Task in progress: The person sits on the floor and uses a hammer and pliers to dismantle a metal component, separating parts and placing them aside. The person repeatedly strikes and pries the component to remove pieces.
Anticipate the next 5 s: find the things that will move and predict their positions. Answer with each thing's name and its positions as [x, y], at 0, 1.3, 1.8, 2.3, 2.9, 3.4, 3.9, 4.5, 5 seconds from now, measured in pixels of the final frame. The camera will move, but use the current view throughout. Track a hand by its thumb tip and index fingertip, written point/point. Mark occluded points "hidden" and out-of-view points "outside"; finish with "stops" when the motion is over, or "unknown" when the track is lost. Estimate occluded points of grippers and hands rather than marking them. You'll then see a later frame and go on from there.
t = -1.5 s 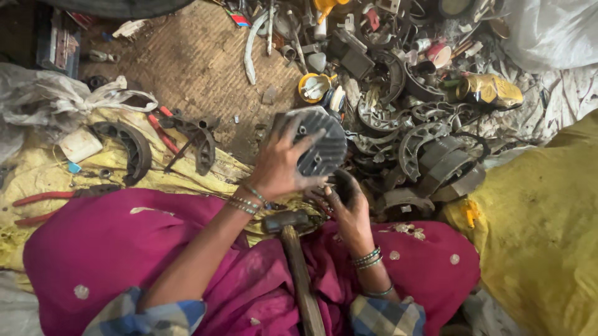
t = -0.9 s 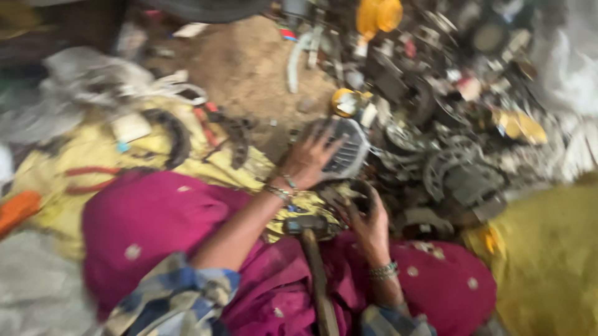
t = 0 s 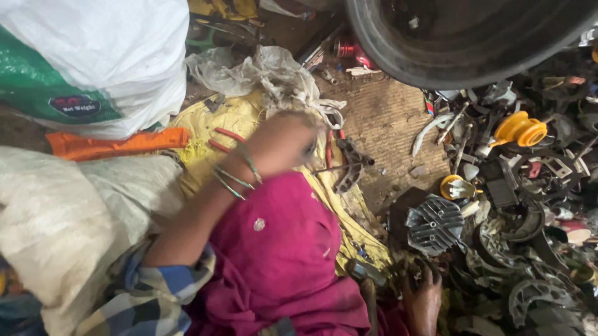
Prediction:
large screwdriver with bright green handle: hidden hidden hidden hidden hidden hidden [333, 80] [275, 127] [275, 127]
crumpled translucent plastic bag: [266, 75] [307, 93] [284, 95] [284, 95] [284, 95] [284, 95] [300, 126] [247, 138] [247, 138]
left hand: [312, 161]/[323, 132] [278, 80]/[272, 64] [209, 56]/[196, 51] [206, 64]/[200, 58] [201, 64]/[198, 58] [226, 43]/[224, 29] [301, 5]/[299, 10] [247, 46]/[236, 47] unknown
right hand: [406, 272]/[420, 261] [403, 262]/[412, 254] [400, 266]/[409, 252] [394, 266]/[407, 251] [393, 271]/[408, 249] [388, 272]/[409, 254] [390, 279]/[403, 264] [411, 273]/[423, 264] [416, 271]/[422, 268]

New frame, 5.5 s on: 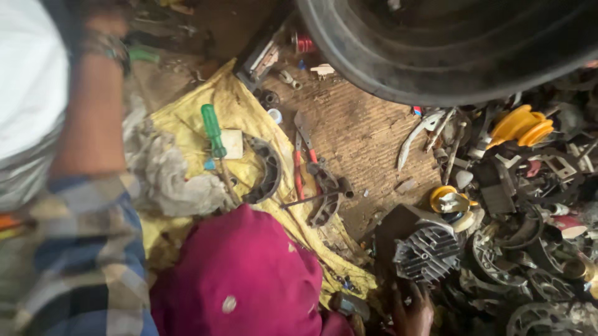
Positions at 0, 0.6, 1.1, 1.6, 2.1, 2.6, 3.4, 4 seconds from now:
wooden-handled hammer: [355, 317] [355, 317] [355, 317] [355, 317] [355, 317] [355, 317] outside outside
small dark green screwdriver: hidden [368, 276] outside [450, 270] [452, 272] [449, 292] [454, 298] [445, 295]
right hand: [396, 286]/[399, 279] outside/[444, 323] outside outside outside outside outside outside

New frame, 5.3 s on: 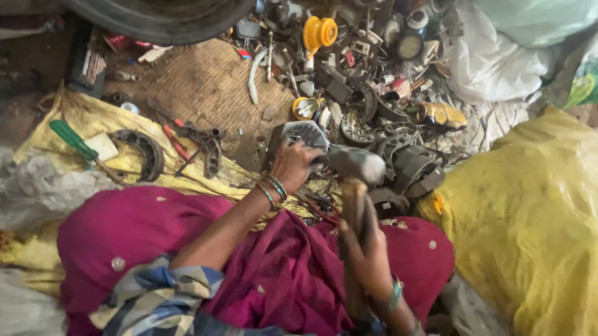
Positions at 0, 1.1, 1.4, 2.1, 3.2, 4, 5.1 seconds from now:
round finned metal lamp housing: [305, 144] [305, 144] [305, 144] [305, 144] [314, 172] [306, 151] [323, 178]
wooden-handled hammer: [355, 207] [437, 236] [468, 251] [369, 220] [304, 271] [309, 259] [309, 259]
small dark green screwdriver: hidden [324, 163] [326, 165] [325, 167] [253, 169] stops
left hand: [320, 172]/[321, 159] [317, 165]/[323, 159] [317, 168]/[324, 158] [318, 172]/[323, 165] [312, 189]/[338, 162] [281, 153]/[298, 132] [320, 180]/[324, 160]
right hand: [352, 226]/[369, 206] [412, 264]/[442, 230] [404, 258]/[428, 231] [364, 238]/[375, 217] [302, 263]/[302, 262] [327, 165]/[326, 159] [328, 190]/[324, 181]

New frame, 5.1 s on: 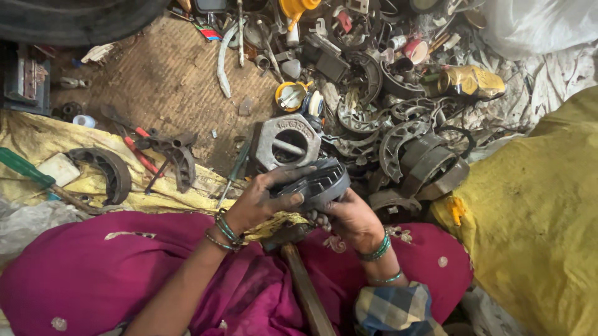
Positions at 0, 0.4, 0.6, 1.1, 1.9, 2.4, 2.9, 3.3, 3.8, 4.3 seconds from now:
round finned metal lamp housing: [313, 185] [310, 178] [309, 173] [277, 147] [259, 131] [273, 139] [275, 134] [281, 139] [277, 141] [275, 144]
long red-handled pliers: [316, 219] [316, 219] [313, 212] [306, 198] [337, 186] [304, 183] [293, 183] [297, 186] [296, 189] [291, 193]
left hand: [302, 199]/[311, 168] [306, 202]/[308, 165] [305, 189]/[307, 160] [248, 142]/[270, 133] [230, 129]/[256, 118] [243, 138]/[254, 132] [245, 138]/[253, 141] [258, 144]/[263, 144] [258, 153]/[262, 138] [267, 163]/[272, 137]
right hand: [320, 201]/[315, 188] [319, 198]/[312, 193] [312, 193]/[315, 187] [317, 208]/[320, 204] [346, 213]/[348, 206] [314, 219]/[309, 196] [310, 216]/[305, 208] [316, 213]/[307, 208] [321, 207]/[304, 201] [309, 207]/[290, 218]

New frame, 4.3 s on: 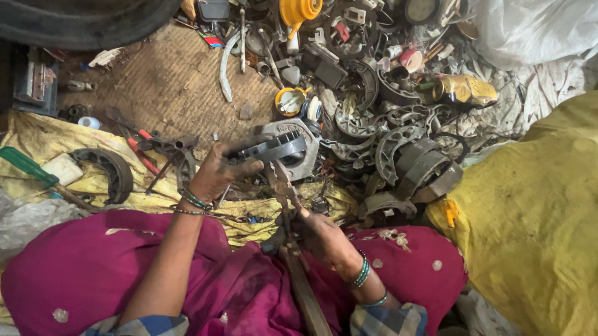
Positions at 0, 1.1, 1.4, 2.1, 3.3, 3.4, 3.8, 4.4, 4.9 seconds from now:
round finned metal lamp housing: [271, 150] [267, 142] [276, 144] [266, 157] [264, 166] [273, 168] [284, 166] [271, 161] [273, 156]
long red-handled pliers: [287, 198] [287, 195] [291, 194] [298, 185] [304, 191] [326, 208] [324, 185] [344, 205] [338, 175]
left hand: [263, 168]/[268, 143] [257, 147]/[261, 140] [260, 155]/[266, 142] [272, 151]/[260, 140] [256, 144]/[248, 134] [259, 143]/[252, 138] [280, 156]/[269, 138] [271, 160]/[262, 129] [272, 158]/[261, 127]
right hand: [305, 212]/[286, 223] [293, 222]/[287, 208] [299, 222]/[291, 210] [302, 211]/[311, 177] [298, 221]/[300, 206] [310, 225]/[312, 217] [314, 211]/[325, 186] [335, 239]/[348, 211] [331, 214]/[338, 192]

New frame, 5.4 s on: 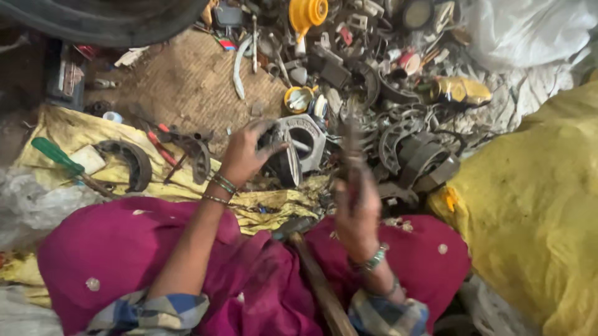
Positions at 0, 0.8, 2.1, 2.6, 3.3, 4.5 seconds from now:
long red-handled pliers: [353, 163] [307, 181] [343, 186] [317, 201] [311, 187] [352, 181]
left hand: [287, 149]/[274, 127] [282, 151]/[273, 131] [270, 139]/[266, 132] [287, 156]/[276, 135] [288, 165]/[279, 151] [281, 157]/[271, 144]
right hand: [345, 194]/[352, 172] [324, 199]/[327, 179] [340, 196]/[340, 188] [311, 217]/[318, 201] [319, 205]/[320, 189] [348, 196]/[359, 196]

